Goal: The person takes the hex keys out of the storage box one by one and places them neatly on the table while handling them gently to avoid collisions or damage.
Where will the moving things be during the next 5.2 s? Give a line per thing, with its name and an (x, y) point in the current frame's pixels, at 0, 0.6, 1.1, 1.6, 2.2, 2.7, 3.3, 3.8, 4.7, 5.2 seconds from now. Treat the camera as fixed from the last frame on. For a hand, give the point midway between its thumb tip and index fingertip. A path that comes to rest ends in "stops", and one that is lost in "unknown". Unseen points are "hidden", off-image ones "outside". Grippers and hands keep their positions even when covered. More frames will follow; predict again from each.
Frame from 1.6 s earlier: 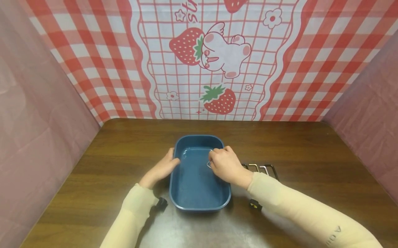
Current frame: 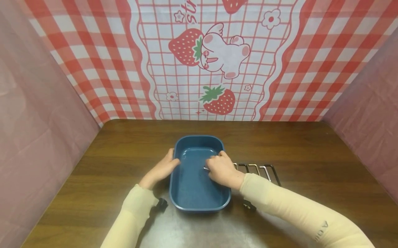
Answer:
small silver hex key: (206, 169) (206, 167) (205, 166) (205, 164) (206, 161) (211, 153) (236, 146) (258, 153) (278, 166) (281, 169)
right hand: (215, 170) (213, 168) (212, 168) (211, 166) (210, 163) (214, 155) (239, 147) (260, 151) (279, 163) (283, 167)

